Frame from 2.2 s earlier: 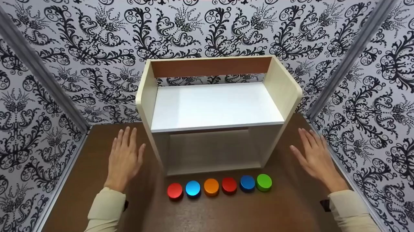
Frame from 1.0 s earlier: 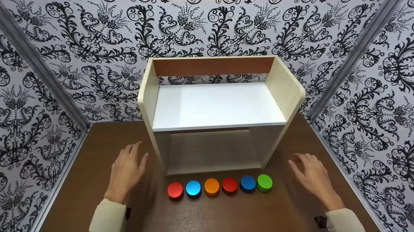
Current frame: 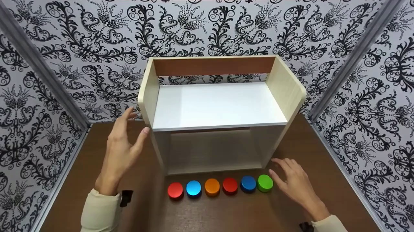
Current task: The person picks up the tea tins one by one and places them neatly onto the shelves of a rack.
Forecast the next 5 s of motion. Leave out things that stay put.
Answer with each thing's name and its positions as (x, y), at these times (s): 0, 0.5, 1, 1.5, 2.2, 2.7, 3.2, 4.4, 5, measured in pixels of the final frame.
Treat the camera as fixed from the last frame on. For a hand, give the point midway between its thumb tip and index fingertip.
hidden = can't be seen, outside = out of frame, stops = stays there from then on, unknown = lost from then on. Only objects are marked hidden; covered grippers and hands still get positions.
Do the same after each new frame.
left hand: (141, 120) (142, 107) (145, 101) stops
right hand: (272, 168) (264, 170) (256, 172) (251, 174) (243, 175) (240, 177) (240, 181) (256, 183) (269, 180)

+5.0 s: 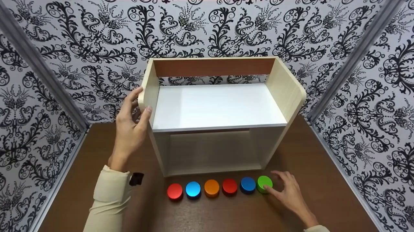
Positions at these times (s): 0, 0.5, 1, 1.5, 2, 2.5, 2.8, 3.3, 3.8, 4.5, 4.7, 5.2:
green tea tin: (265, 184) (265, 184) (265, 184) (265, 184) (264, 184) (265, 184) (266, 184) (268, 180) (269, 176) (267, 171) (265, 170) (264, 166)
right hand: (269, 181) (269, 182) (266, 186) (264, 187) (261, 186) (262, 185) (263, 185) (266, 182) (265, 177) (262, 171) (261, 170) (258, 167)

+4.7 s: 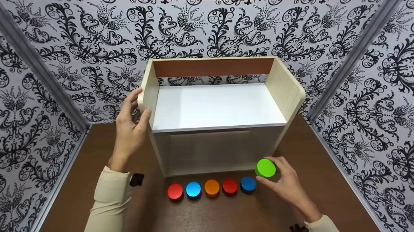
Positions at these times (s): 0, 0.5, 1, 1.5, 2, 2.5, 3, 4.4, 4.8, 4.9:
green tea tin: (265, 169) (263, 165) (259, 162) (254, 154) (247, 145) (242, 135) (234, 126) (213, 111) (202, 112) (198, 111)
right hand: (261, 170) (258, 167) (255, 163) (250, 157) (242, 148) (237, 139) (229, 130) (208, 114) (197, 115) (193, 115)

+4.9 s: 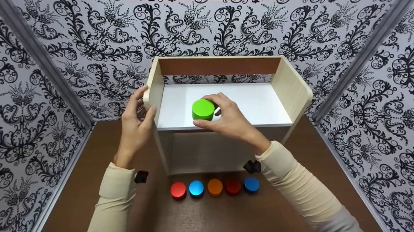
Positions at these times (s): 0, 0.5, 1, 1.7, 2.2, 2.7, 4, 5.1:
green tea tin: (203, 110) (190, 110) (187, 106) (186, 107) stops
right hand: (198, 114) (186, 114) (184, 110) (183, 111) (182, 112) (183, 113) (185, 112) (200, 110)

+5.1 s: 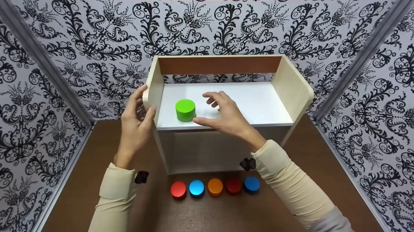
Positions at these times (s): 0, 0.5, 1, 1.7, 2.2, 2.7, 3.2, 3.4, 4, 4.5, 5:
right hand: (200, 109) (204, 111) (209, 114) (216, 120) (225, 126) (231, 132) (236, 137) (236, 139) (239, 148) (245, 154) (251, 159)

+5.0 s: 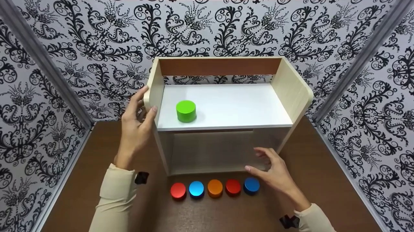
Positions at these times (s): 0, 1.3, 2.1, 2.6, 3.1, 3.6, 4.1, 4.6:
right hand: (251, 160) (254, 176) (251, 185) (250, 188) stops

